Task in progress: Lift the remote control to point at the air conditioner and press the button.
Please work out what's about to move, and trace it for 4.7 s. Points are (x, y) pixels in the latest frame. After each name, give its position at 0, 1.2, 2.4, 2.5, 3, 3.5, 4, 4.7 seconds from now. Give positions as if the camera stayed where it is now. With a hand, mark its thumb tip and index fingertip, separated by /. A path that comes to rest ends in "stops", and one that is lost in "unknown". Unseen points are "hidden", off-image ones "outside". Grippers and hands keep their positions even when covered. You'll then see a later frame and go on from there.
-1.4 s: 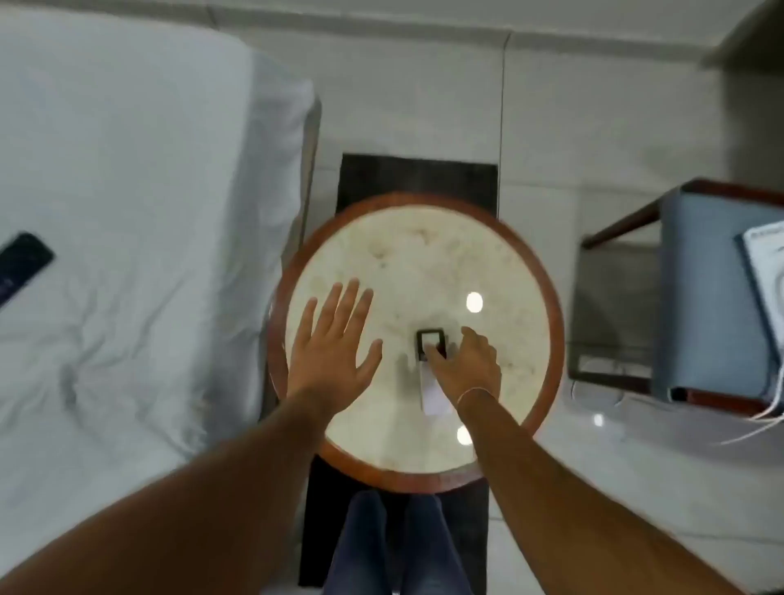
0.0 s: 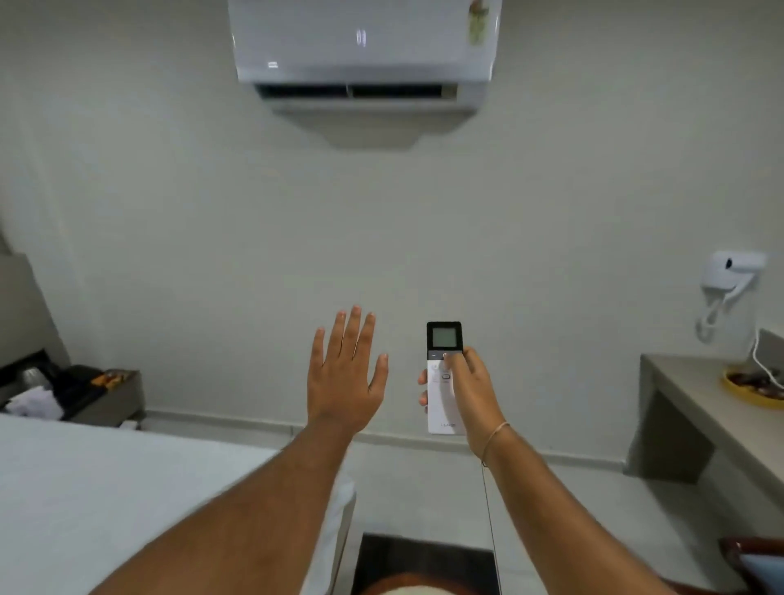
white air conditioner remote with black display: (446, 378) (446, 286) (449, 269) (450, 269) (451, 265) (449, 262) (453, 259) (453, 254)
left hand: (379, 355)/(364, 312) (374, 252)/(357, 205) (382, 235)/(366, 190) (382, 235)/(364, 190) (385, 233)/(367, 188) (383, 232)/(365, 186) (385, 228)/(367, 182) (384, 225)/(366, 176)
right hand: (447, 358)/(438, 358) (444, 261)/(429, 267) (448, 244)/(434, 247) (449, 244)/(436, 247) (458, 237)/(431, 260) (446, 254)/(430, 247) (448, 250)/(435, 243) (449, 245)/(433, 238)

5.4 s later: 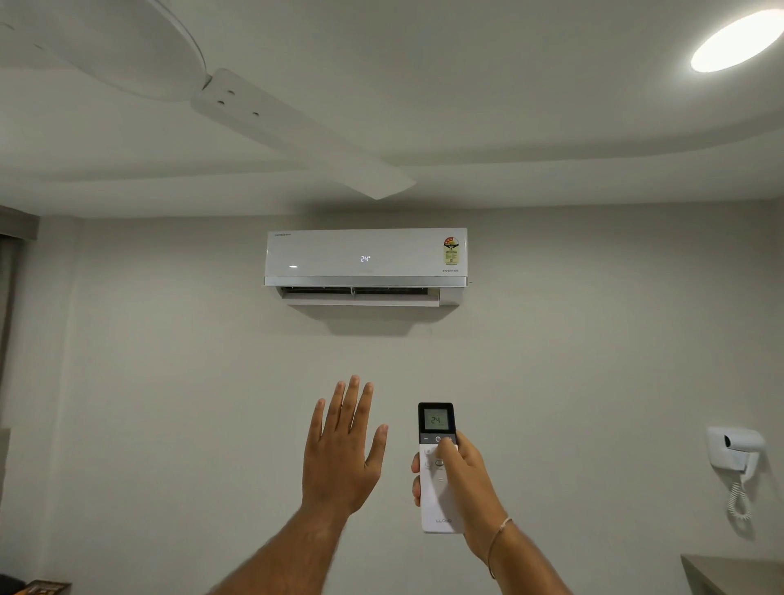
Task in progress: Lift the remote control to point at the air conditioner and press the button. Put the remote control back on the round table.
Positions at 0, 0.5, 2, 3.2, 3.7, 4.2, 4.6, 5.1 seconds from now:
white air conditioner remote with black display: (439, 467) (440, 466) (440, 460) (436, 465) (435, 462) (435, 479) (442, 568) outside
left hand: (379, 429)/(364, 385) (380, 425)/(366, 383) (382, 416)/(367, 375) (381, 423)/(365, 381) (381, 421)/(366, 380) (380, 445)/(365, 403) (384, 555)/(371, 507) outside
right hand: (438, 446)/(423, 441) (436, 454)/(423, 447) (442, 440)/(418, 444) (433, 435)/(418, 446) (433, 434)/(419, 440) (434, 449)/(420, 451) (439, 538)/(432, 544) outside

